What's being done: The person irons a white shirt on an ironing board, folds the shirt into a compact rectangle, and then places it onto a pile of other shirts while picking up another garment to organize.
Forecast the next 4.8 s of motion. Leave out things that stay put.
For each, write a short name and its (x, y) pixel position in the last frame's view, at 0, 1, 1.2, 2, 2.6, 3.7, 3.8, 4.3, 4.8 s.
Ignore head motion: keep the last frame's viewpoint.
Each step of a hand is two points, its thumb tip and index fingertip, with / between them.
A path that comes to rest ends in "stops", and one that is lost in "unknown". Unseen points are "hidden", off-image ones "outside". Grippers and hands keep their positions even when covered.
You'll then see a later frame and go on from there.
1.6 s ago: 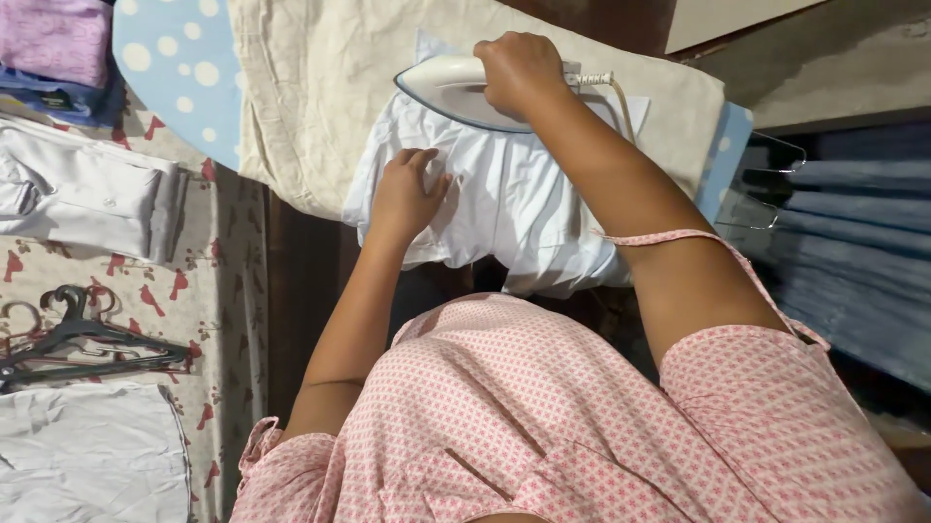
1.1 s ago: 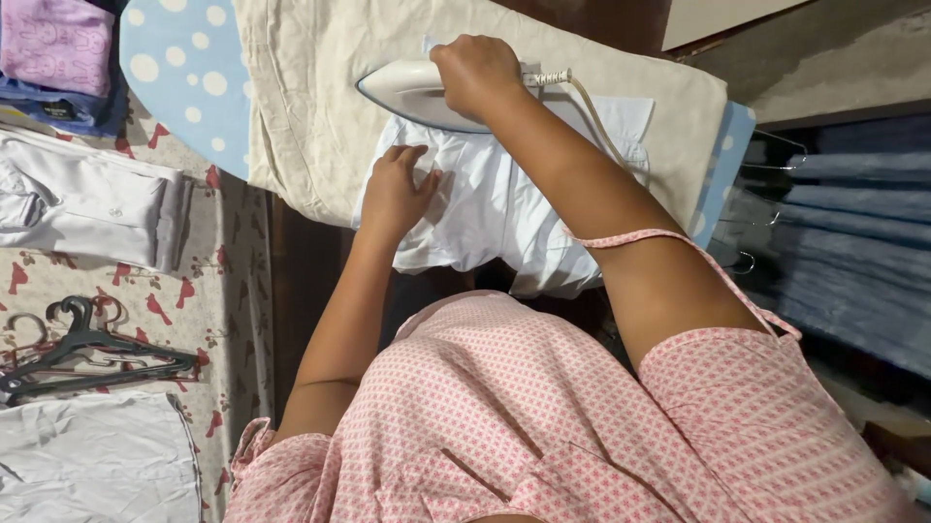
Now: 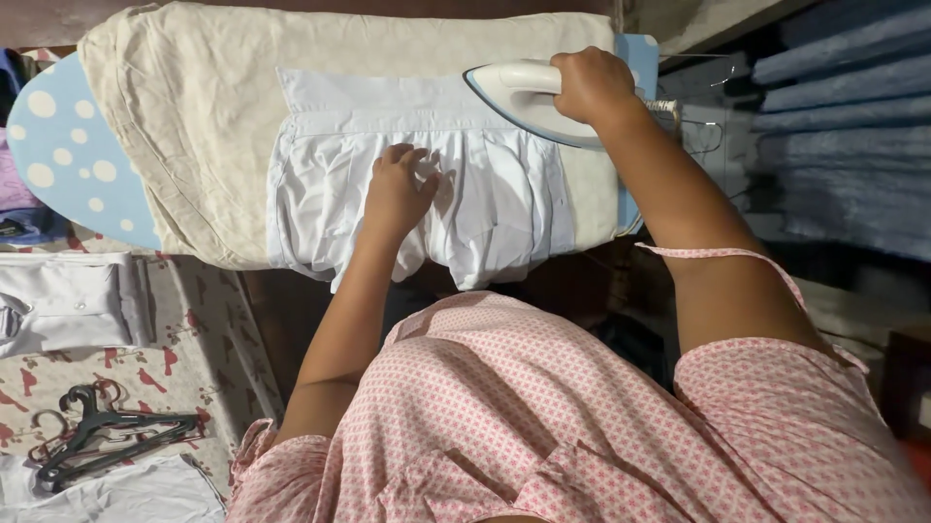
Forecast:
white clothes iron: (550, 102) (378, 91) (349, 91) (429, 86) (543, 98) (316, 110) (318, 113) (447, 92) (559, 96)
white shirt with round badge: (422, 177) (390, 180) (385, 180) (398, 174) (414, 169) (405, 170) (406, 172) (418, 168) (436, 164)
left hand: (434, 179)/(422, 152) (352, 182)/(334, 161) (341, 181)/(322, 162) (367, 171)/(350, 147) (416, 170)/(403, 143) (346, 185)/(329, 165) (348, 183)/(331, 164) (394, 169)/(381, 142) (461, 140)/(453, 110)
right hand: (569, 95)/(556, 75) (395, 73)/(380, 61) (364, 74)/(350, 61) (444, 71)/(432, 54) (561, 97)/(550, 77) (334, 93)/(319, 87) (339, 94)/(322, 88) (464, 77)/(455, 65) (580, 92)/(573, 69)

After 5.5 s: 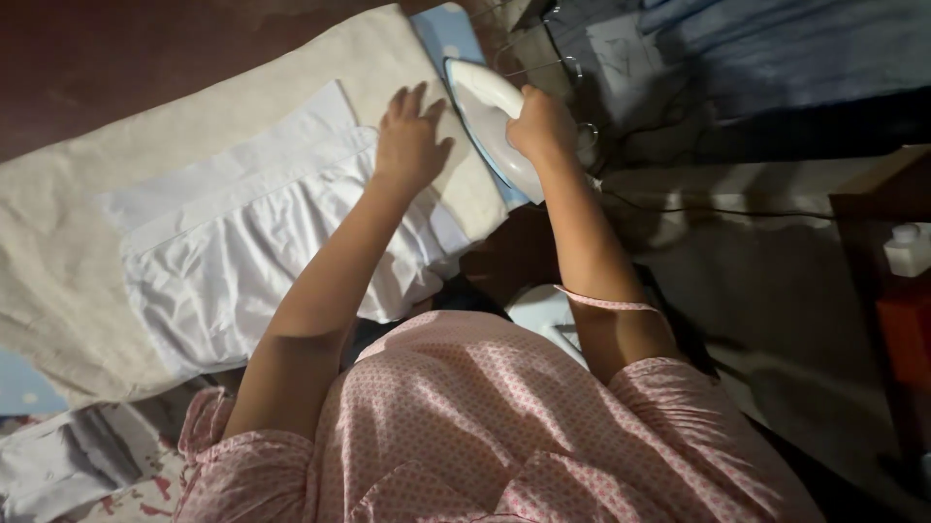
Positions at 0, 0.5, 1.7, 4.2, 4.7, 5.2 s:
white clothes iron: (498, 128) (546, 93) (505, 68) hidden (425, 96) (425, 96)
white shirt with round badge: (276, 232) (276, 232) (235, 249) outside outside hidden
left hand: (447, 143)/(439, 101) (535, 145)/(536, 105) (367, 144)/(366, 116) outside unknown
right hand: (516, 120)/(520, 99) (553, 90)/(562, 75) (480, 89)/(510, 50) (160, 177)/(111, 106) unknown

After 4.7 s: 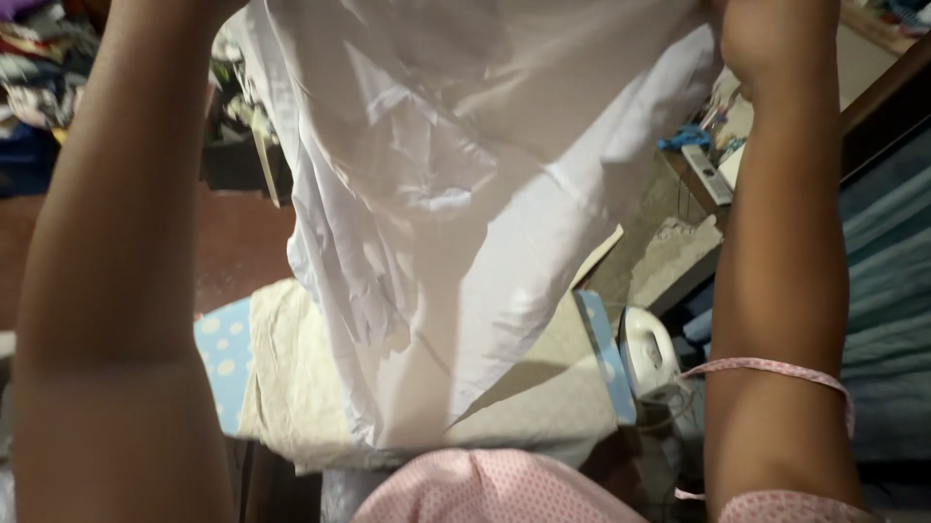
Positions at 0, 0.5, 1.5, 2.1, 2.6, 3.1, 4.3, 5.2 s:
white shirt with round badge: (465, 189) (474, 143) (445, 291) (437, 287) (440, 288) (434, 287) (427, 290) (429, 298)
left hand: (283, 29)/(263, 6) (265, 60)/(237, 36) (392, 363)/(379, 356) (413, 302)/(414, 293) (396, 277)/(392, 280) (393, 272)/(380, 260) (430, 316)/(413, 289) (411, 334)/(385, 306)
right hand: (698, 6)/outside (728, 41)/(712, 31) (543, 348)/(537, 339) (462, 300)/(455, 277) (536, 256)/(547, 239) (535, 250)/(546, 245) (453, 317)/(459, 282) (489, 314)/(507, 281)

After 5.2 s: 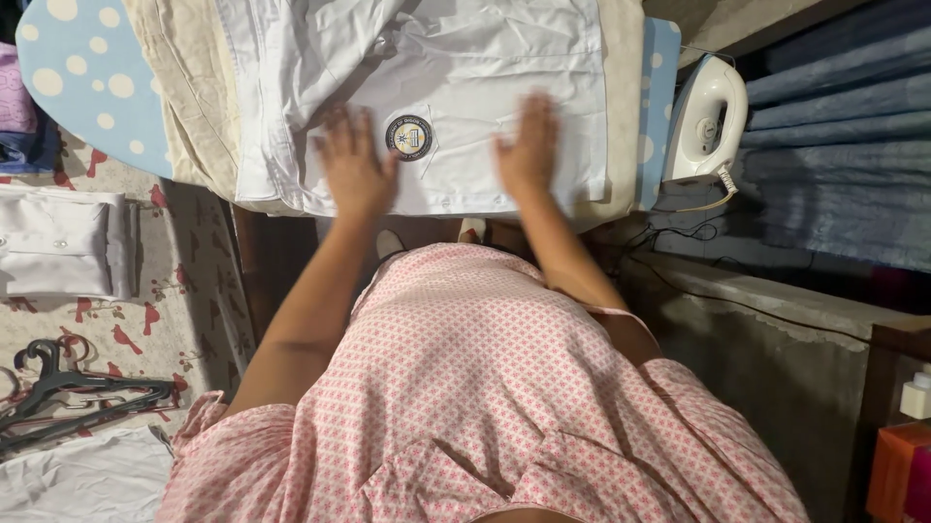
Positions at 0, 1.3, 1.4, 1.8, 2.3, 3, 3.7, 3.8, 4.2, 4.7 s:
left hand: (396, 150)/(361, 106) (348, 155)/(326, 123) (353, 150)/(339, 119) (345, 131)/(309, 98) (384, 125)/(361, 84) (532, 130)/(517, 79) (626, 178)/(636, 130) (649, 195)/(665, 150) (727, 162)/(741, 132) (747, 152)/(757, 135)
right hand: (497, 135)/(529, 93) (298, 140)/(311, 110) (303, 137)/(314, 119) (351, 137)/(354, 88) (391, 135)/(397, 88) (536, 126)/(568, 87) (668, 129)/(713, 99) (713, 126)/(762, 100) (742, 129)/(751, 123) (765, 120)/(763, 125)

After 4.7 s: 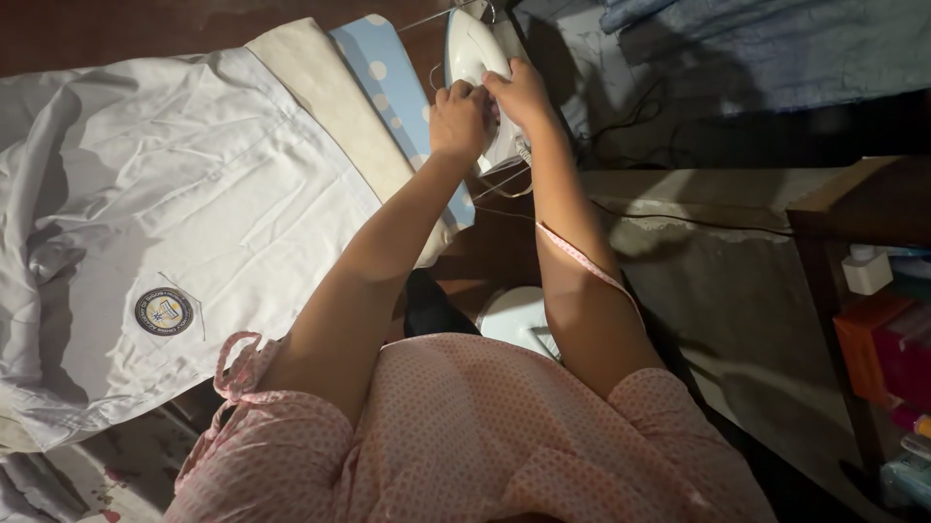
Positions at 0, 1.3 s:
white clothes iron: (482, 84) (238, 278)
left hand: (487, 118)/(487, 95) (135, 356)/(100, 347)
right hand: (486, 77)/(494, 78) (165, 329)/(163, 302)

